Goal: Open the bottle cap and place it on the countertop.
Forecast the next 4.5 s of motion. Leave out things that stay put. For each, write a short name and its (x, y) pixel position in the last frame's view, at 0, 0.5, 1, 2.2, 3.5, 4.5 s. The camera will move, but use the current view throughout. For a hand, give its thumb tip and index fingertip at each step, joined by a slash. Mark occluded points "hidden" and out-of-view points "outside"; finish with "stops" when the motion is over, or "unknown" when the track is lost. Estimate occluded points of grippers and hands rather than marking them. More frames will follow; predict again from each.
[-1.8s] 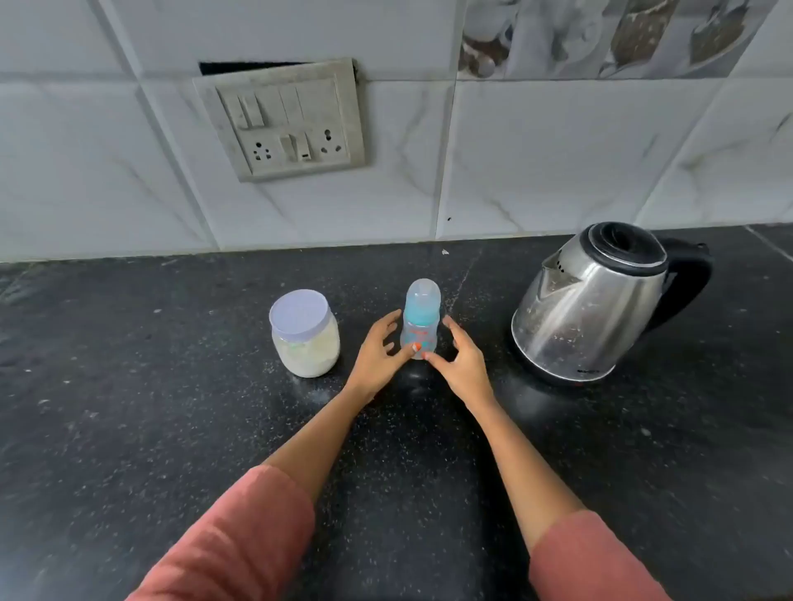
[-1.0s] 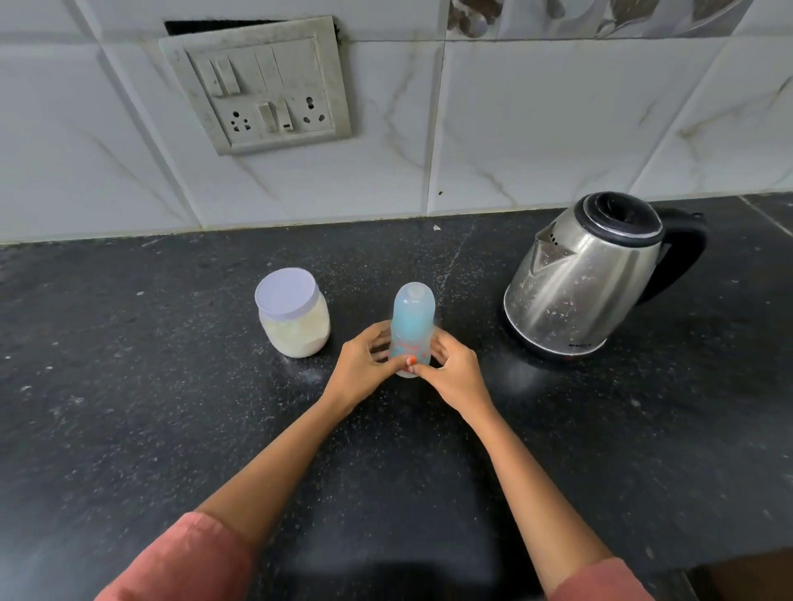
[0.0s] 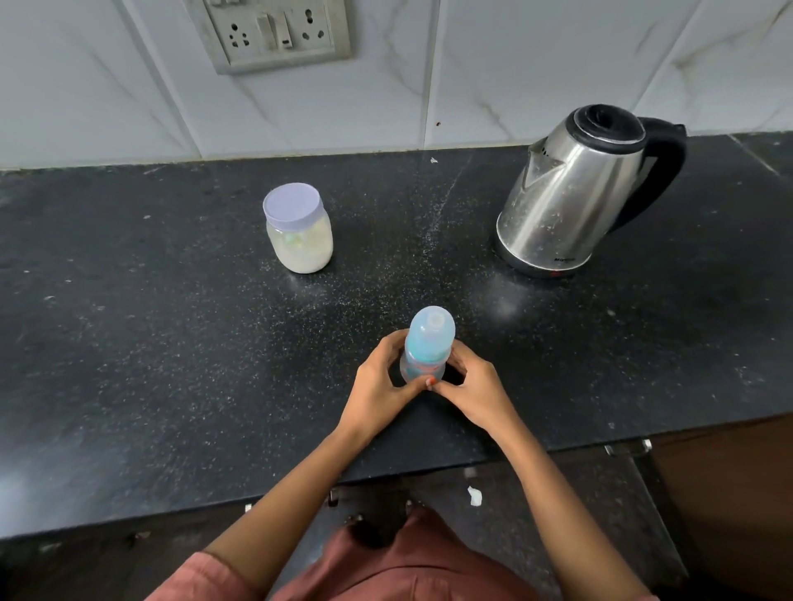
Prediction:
blue bottle cap with clear dome: (430, 333) (431, 332) (430, 331) (431, 333) (430, 333) (500, 284)
right hand: (421, 385)/(428, 336) (407, 366)/(426, 300) (416, 357)/(425, 310) (409, 366)/(422, 294) (425, 364)/(421, 298) (483, 306)/(497, 250)

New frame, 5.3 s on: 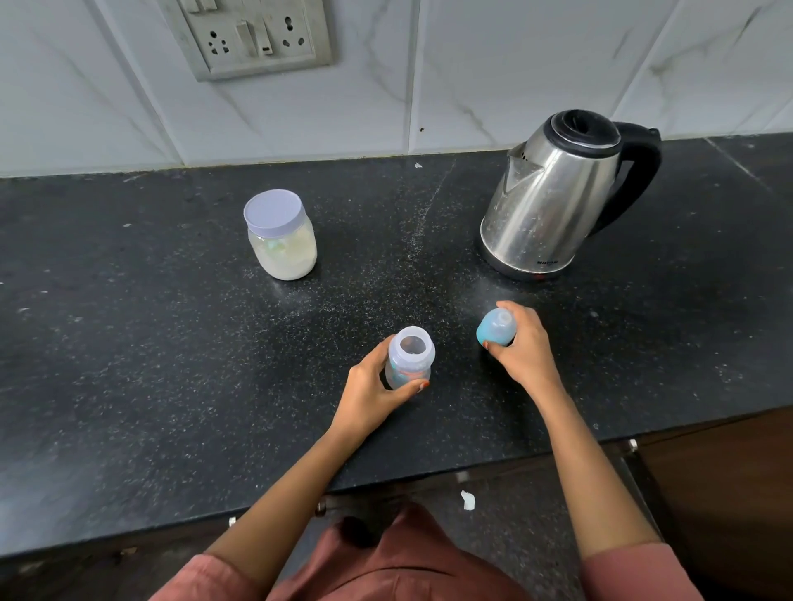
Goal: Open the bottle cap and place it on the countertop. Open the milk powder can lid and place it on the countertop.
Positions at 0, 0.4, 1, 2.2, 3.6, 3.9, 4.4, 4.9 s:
clear baby bottle: (409, 359) (393, 355) stops
blue bottle cap with clear dome: (497, 328) (490, 326) hidden hidden (458, 326) stops
clear milk powder jar: (284, 247) (284, 247) (284, 247) (277, 291) (258, 388) (253, 391) (258, 392) (262, 389)
round lavender jar lid: (274, 211) (274, 211) (274, 211) (271, 247) (253, 350) (242, 351) (237, 360) (258, 366)
left hand: (423, 383)/(410, 337) (414, 395)/(392, 338) (280, 275)/(245, 241) (283, 309)/(253, 242) (280, 409)/(245, 331) (291, 401)/(244, 332) (294, 401)/(252, 333) (295, 403)/(251, 342)
right hand: (486, 347)/(498, 303) (479, 325)/(490, 285) (335, 259)/(336, 230) (288, 304)/(287, 243) (242, 389)/(264, 295) (218, 386)/(242, 311) (233, 376)/(213, 318) (279, 385)/(221, 366)

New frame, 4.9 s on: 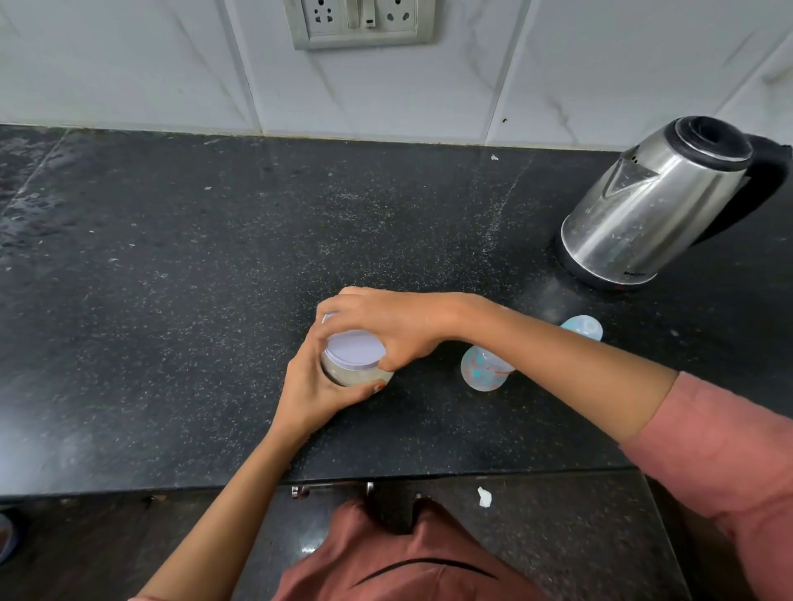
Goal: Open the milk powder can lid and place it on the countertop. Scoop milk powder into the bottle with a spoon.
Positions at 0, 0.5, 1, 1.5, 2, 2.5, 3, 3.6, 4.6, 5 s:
clear milk powder jar: (356, 368) (350, 372) (359, 367) (360, 356) (359, 344) (360, 343) (359, 343) (350, 353) stops
round lavender jar lid: (354, 344) (338, 331) (344, 327) (351, 304) (368, 263) (368, 271) stops
left hand: (387, 386)/(348, 320) (386, 385)/(348, 309) (383, 385)/(345, 307) (384, 387)/(344, 306) (386, 382)/(355, 306) (387, 383)/(350, 308) (388, 382)/(356, 302) (387, 387)/(354, 307) stops
right hand: (373, 367)/(317, 341) (325, 356)/(330, 298) (325, 368)/(326, 280) (359, 342)/(324, 270) (368, 292)/(356, 236) (370, 300)/(356, 240) (382, 286)/(374, 276) (367, 333)/(360, 320) (377, 326)/(370, 337) (365, 350)/(358, 353)

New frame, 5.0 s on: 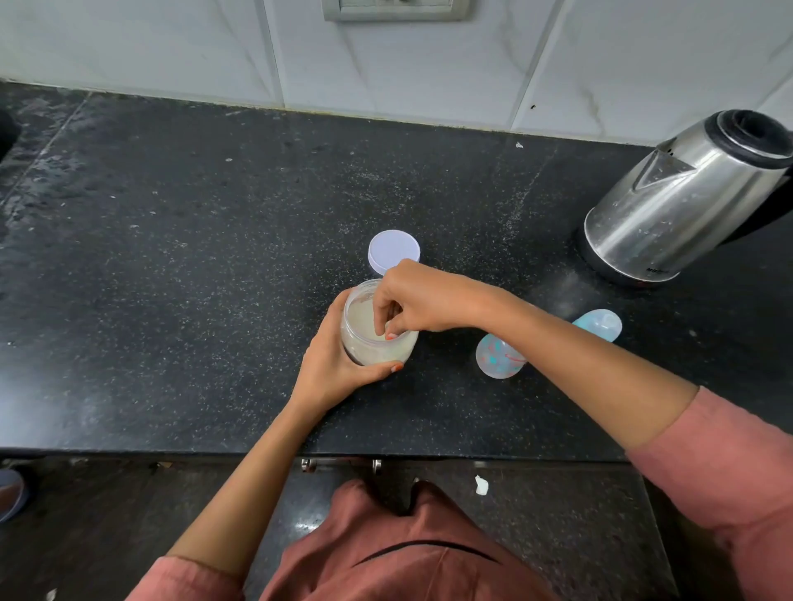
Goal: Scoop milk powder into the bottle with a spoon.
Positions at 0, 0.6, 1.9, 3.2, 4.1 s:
small mint green scoop: (389, 336) (382, 335) (391, 318) (387, 332) (403, 307)
right hand: (385, 329)/(378, 331) (376, 330)/(373, 327) (390, 297)/(388, 293) (385, 324)/(382, 325) (432, 291)/(430, 288)

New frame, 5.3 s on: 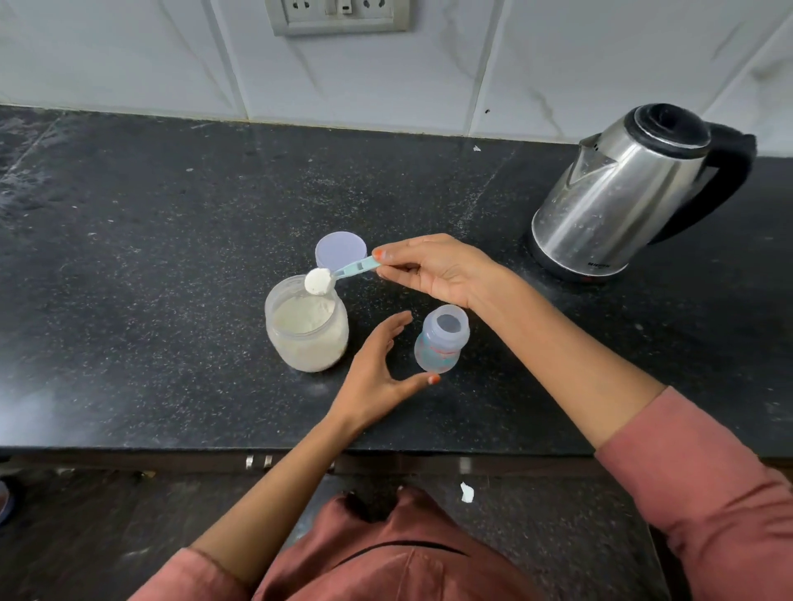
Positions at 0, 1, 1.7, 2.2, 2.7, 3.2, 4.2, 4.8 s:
clear baby bottle: (441, 340) (408, 349) (283, 361) (252, 327) (258, 316) (256, 313) (254, 308) (243, 319)
small mint green scoop: (341, 273) (329, 272) (316, 265) (293, 262) (283, 266) (275, 270) (274, 268) (312, 252)
left hand: (439, 379)/(415, 313) (437, 374)/(415, 320) (316, 384)/(284, 328) (289, 342)/(256, 300) (293, 320)/(267, 286) (296, 314)/(265, 285) (290, 311)/(262, 281) (280, 326)/(245, 288)
right hand: (376, 258)/(373, 255) (359, 255)/(355, 254) (352, 247)/(349, 245) (335, 245)/(330, 240) (316, 257)/(307, 245) (312, 272)/(310, 268) (317, 274)/(318, 270) (357, 249)/(353, 241)

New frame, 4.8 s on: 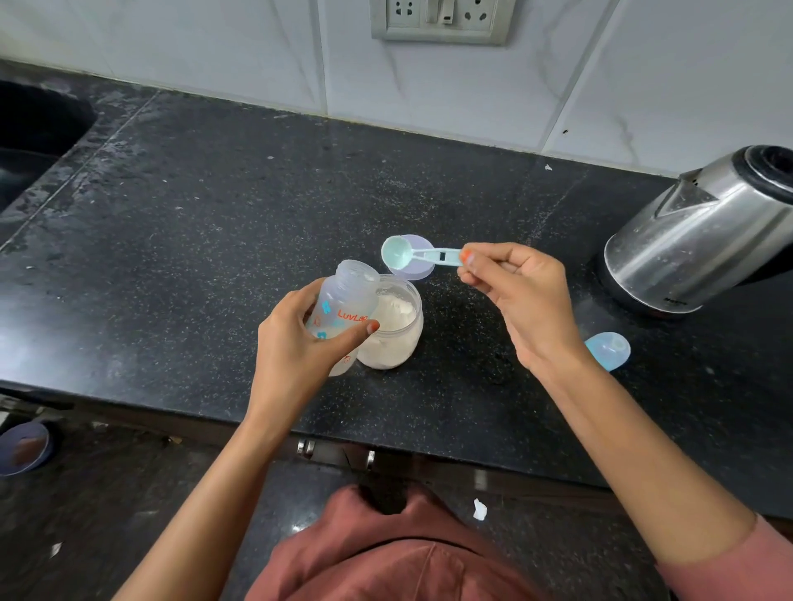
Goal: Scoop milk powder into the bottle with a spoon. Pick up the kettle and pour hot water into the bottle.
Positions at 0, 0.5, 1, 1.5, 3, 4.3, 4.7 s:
clear baby bottle: (342, 310) (324, 314) (337, 308) (400, 305) (599, 248) (554, 235) (544, 240)
small mint green scoop: (420, 254) (382, 304) (384, 315) hidden hidden (392, 310) (392, 310)
steel kettle with black handle: (706, 232) (706, 232) (706, 232) (706, 232) (721, 230) (704, 213) (694, 216)
left hand: (379, 321)/(357, 281) (358, 324)/(332, 286) (369, 325)/(345, 281) (441, 330)/(418, 273) (625, 262)/(594, 224) (572, 254)/(552, 218) (559, 259)/(542, 223)
right hand: (464, 257)/(464, 249) (390, 302)/(391, 298) (395, 307)/(389, 306) (445, 306)/(446, 293) outside outside/(773, 157) (758, 157)/(755, 156)

